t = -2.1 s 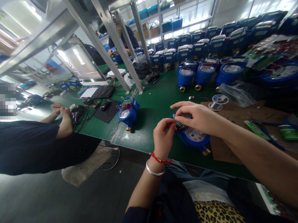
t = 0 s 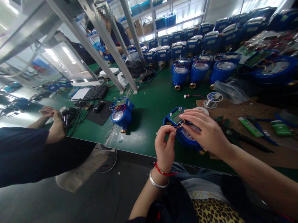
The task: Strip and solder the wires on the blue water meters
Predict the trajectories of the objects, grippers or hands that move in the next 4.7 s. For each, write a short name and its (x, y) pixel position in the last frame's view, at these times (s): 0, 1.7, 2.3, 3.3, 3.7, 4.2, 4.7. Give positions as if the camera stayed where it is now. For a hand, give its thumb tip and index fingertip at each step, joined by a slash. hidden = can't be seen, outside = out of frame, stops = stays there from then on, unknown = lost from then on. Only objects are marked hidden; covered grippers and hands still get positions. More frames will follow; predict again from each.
round metal flux tin: hidden (248, 122) (189, 144) (202, 122) (172, 148) (165, 150) (171, 142)
bunch of thin colored meter wires: (179, 125) (180, 125) (178, 132) (174, 129) (176, 128) stops
left hand: (175, 132)/(176, 133) (175, 133)/(175, 135) (178, 135)/(179, 137) (170, 134)/(168, 131) (181, 171)/(160, 138) (170, 165)/(156, 144) (174, 153)/(163, 136)
right hand: (186, 126)/(180, 118) (231, 132)/(235, 109) (193, 152)/(182, 129) (217, 117)/(196, 108) (178, 164)/(174, 131) (185, 130)/(180, 124) (183, 128)/(181, 128)

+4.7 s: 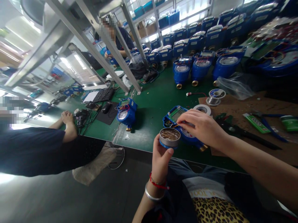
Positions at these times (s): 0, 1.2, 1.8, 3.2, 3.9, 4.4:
round metal flux tin: (169, 138) (148, 139) (152, 135) (152, 135) (151, 133) (162, 122)
bunch of thin colored meter wires: (176, 125) (177, 124) (182, 121) (177, 125) stops
left hand: (172, 148)/(164, 133) (153, 144)/(137, 134) (180, 125)/(185, 119) (155, 144)/(139, 134) (156, 139)/(137, 127) (164, 132)/(159, 111)

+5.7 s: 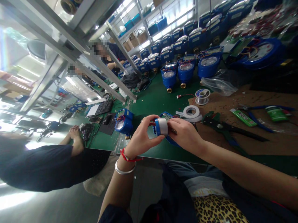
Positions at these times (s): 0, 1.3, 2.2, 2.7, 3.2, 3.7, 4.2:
round metal flux tin: (161, 126) (166, 157) (248, 101) stops
left hand: (163, 137)/(159, 118) (158, 168)/(164, 143) unknown
right hand: (168, 129)/(166, 130) (171, 173)/(168, 137) (245, 108)/(279, 87) unknown

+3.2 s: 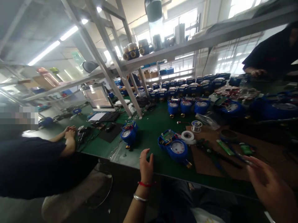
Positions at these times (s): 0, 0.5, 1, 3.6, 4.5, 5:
black soldering iron: hidden hidden hidden (278, 119) (281, 116) (293, 116)
black and green wire stripper pliers: (210, 151) (210, 151) (210, 151) (210, 151) (204, 149) (203, 146)
left hand: (151, 154)/(150, 150) (162, 144)/(163, 144) (165, 140)/(166, 142) (164, 143)/(165, 144) stops
right hand: (247, 170)/(248, 158) (181, 151)/(182, 139) (177, 142)/(175, 134) (264, 128)/(277, 127) (212, 159)/(213, 157) (273, 119)/(269, 121)

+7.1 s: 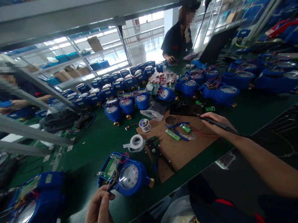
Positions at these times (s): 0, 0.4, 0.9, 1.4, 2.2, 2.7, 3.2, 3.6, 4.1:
black soldering iron: (217, 123) (220, 113) (218, 113) (203, 145) (202, 148) (180, 163) (146, 188) (102, 221) (102, 216)
bunch of thin colored meter wires: hidden (113, 180) (113, 180) (113, 180) (113, 181) (109, 187) stops
right hand: (204, 122)/(202, 118) (216, 112)/(214, 113) (216, 111)/(215, 113) (196, 144)/(198, 142) (195, 146)/(197, 144) unknown

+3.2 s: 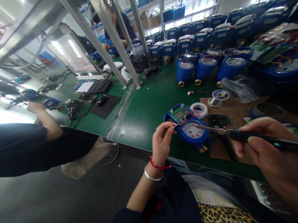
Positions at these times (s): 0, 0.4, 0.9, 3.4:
black soldering iron: (262, 145) (229, 136) (226, 134) hidden

